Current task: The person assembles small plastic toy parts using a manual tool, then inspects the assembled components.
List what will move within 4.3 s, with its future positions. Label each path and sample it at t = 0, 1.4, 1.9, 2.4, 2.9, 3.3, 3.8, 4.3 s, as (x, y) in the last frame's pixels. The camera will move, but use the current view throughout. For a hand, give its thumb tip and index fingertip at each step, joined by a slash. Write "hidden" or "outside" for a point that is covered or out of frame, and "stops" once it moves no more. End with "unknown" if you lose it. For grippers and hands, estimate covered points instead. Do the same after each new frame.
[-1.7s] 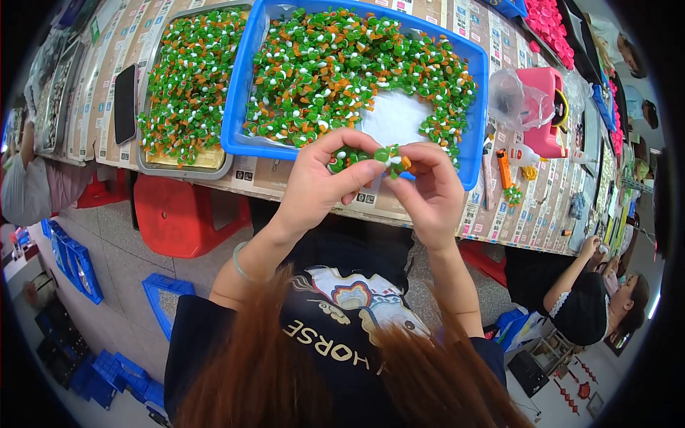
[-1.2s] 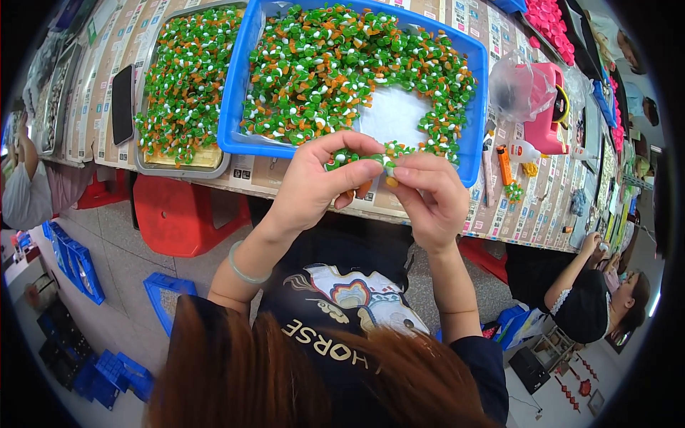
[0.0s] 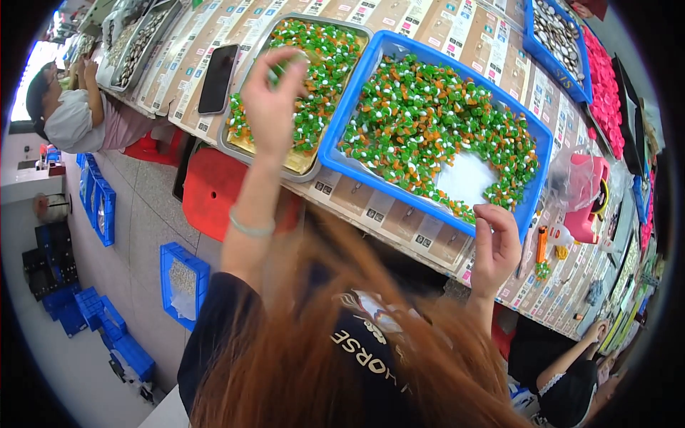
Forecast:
small green, orange and white plastic toy: hidden (444, 196) (446, 199) (391, 181) (390, 184) (414, 191) hidden hidden
small green, orange and white plastic toy: hidden hidden hidden hidden (451, 154) (442, 197) (455, 204) hidden
left hand: (314, 70)/(311, 59) (431, 203)/(442, 180) (430, 200)/(446, 180) (388, 164)/(404, 159) (402, 164)/(413, 161) (435, 205)/(440, 185) (441, 206)/(455, 186) (390, 155)/(413, 154)
right hand: (478, 222)/(484, 211) (469, 199)/(456, 190) (443, 221)/(471, 188) (451, 155)/(454, 145) (456, 167)/(458, 156) (456, 207)/(448, 193) (459, 223)/(467, 215) (469, 167)/(472, 154)

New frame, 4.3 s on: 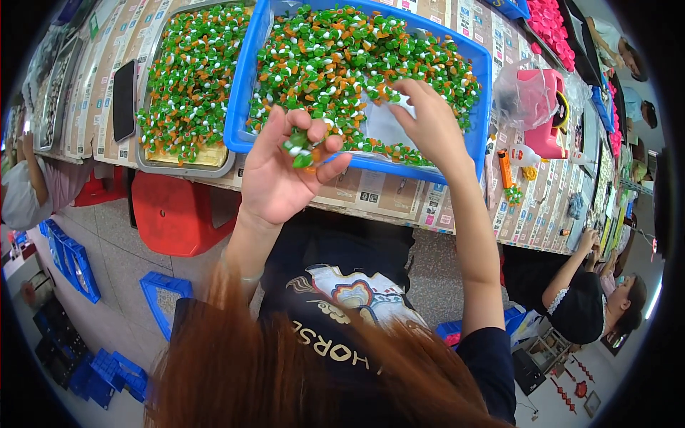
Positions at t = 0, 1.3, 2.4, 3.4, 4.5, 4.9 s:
handful of green, orange and white plastic toys: (301, 150) (341, 167) (300, 161) (334, 166) (341, 177) (343, 170)
small green, orange and white plastic toy: (390, 94) (388, 160) hidden hidden hidden hidden
small green, orange and white plastic toy: hidden hidden (377, 97) (383, 162) (394, 174) (396, 166)
left hand: (282, 121)/(309, 110) (372, 174)/(375, 152) (278, 118)/(305, 133) (371, 174)/(374, 147) (377, 189)/(386, 154) (376, 179)/(383, 148)
right hand: (399, 107)/(400, 91) (414, 174)/(410, 151) (387, 105)/(387, 91) (412, 150)/(377, 149) (429, 168)/(393, 159) (406, 184)/(408, 137)

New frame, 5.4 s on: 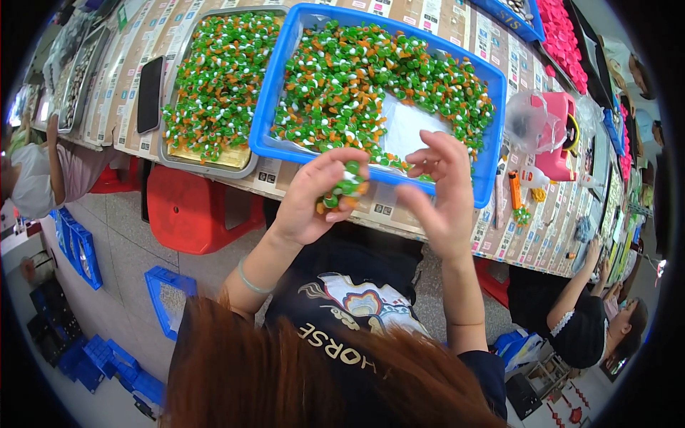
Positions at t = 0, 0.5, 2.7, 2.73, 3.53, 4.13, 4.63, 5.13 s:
handful of green, orange and white plastic toys: (344, 188) (283, 187) (258, 222) (257, 222) (268, 238) (304, 293) (332, 346) (332, 364)
small green, orange and white plastic toy: hidden hidden (373, 199) (373, 200) (385, 216) (414, 268) (457, 321) (458, 351)
left hand: (342, 171)/(364, 154) (276, 167)/(297, 135) (248, 165)/(275, 128) (247, 166)/(275, 129) (265, 179)/(289, 152) (322, 247)/(344, 231) (362, 327)/(388, 298) (367, 354)/(388, 327)
right hand: (398, 184)/(418, 138) (346, 115)/(326, 94) (373, 208)/(369, 173) (373, 208)/(370, 174) (384, 224)/(380, 194) (411, 273)/(408, 243) (454, 327)/(457, 303) (455, 358)/(462, 334)

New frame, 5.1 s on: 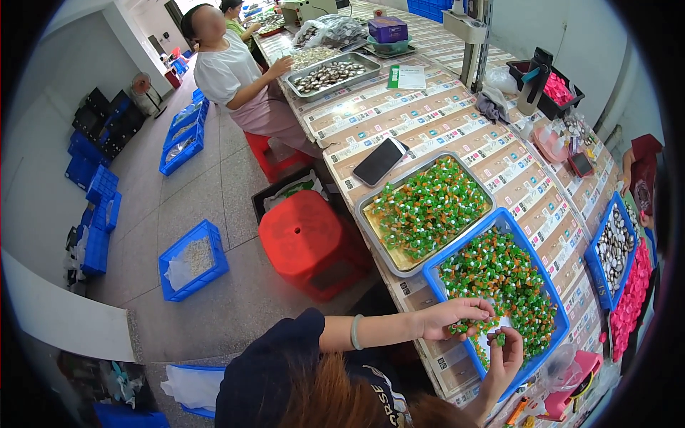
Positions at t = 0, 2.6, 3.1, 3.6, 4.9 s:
handful of green, orange and white plastic toys: (461, 327) (446, 332) (447, 332) (447, 331) (452, 338)
small green, orange and white plastic toy: (498, 338) hidden hidden hidden (491, 352)
left hand: (488, 314)/(490, 315) (472, 319)/(477, 319) (474, 318)/(478, 320) (475, 319)/(479, 320) (482, 325)/(484, 327)

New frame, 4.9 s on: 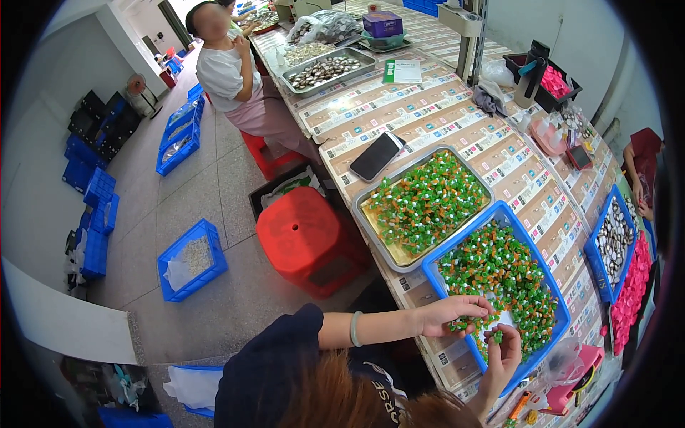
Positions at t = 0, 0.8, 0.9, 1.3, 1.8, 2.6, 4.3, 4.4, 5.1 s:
handful of green, orange and white plastic toys: (459, 324) (464, 324) (464, 328) (466, 334) (467, 334) (466, 342) (469, 366) stops
small green, orange and white plastic toy: (496, 336) (501, 336) (500, 340) (502, 346) (502, 346) (501, 354) (503, 377) stops
left hand: (486, 311)/(488, 313) (490, 312)/(493, 313) (490, 313)/(494, 313) (492, 320)/(494, 321) (493, 320)/(495, 321) (494, 329)/(496, 330) (498, 355)/(499, 354) unknown
right hand: (494, 338)/(498, 328) (499, 339)/(504, 328) (498, 341)/(504, 330) (499, 346)/(504, 337) (500, 347)/(505, 338) (499, 356)/(505, 346) (500, 380)/(507, 369) stops

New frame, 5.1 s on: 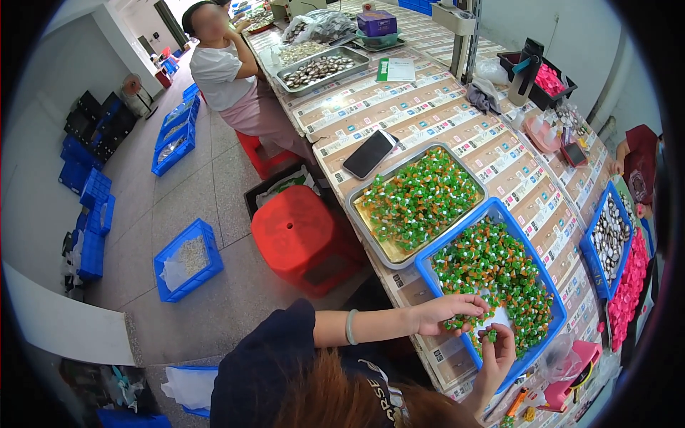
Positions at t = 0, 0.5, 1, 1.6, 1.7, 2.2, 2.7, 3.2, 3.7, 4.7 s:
handful of green, orange and white plastic toys: (456, 323) (454, 324) (456, 330) (460, 334) (459, 335) (454, 342) (477, 329) (584, 314) (583, 349) (512, 327)
small green, orange and white plastic toy: (490, 335) (487, 337) (489, 344) (491, 347) (491, 346) (485, 353) (504, 341) (597, 312) (594, 345) hidden
left hand: (482, 310)/(484, 311) (479, 312)/(482, 313) (483, 317)/(486, 318) (487, 321)/(489, 321) (487, 321)/(488, 321) (484, 328)/(485, 330) (503, 318)/(504, 319) (594, 303)/(593, 303) (591, 345)/(591, 340) (528, 314)/(530, 313)
right hand: (488, 336)/(493, 327) (485, 339)/(490, 330) (486, 345)/(492, 336) (489, 349)/(494, 338) (489, 349)/(494, 338) (482, 356)/(488, 345) (502, 343)/(508, 333) (596, 316)/(599, 308) (593, 351)/(601, 338) unknown

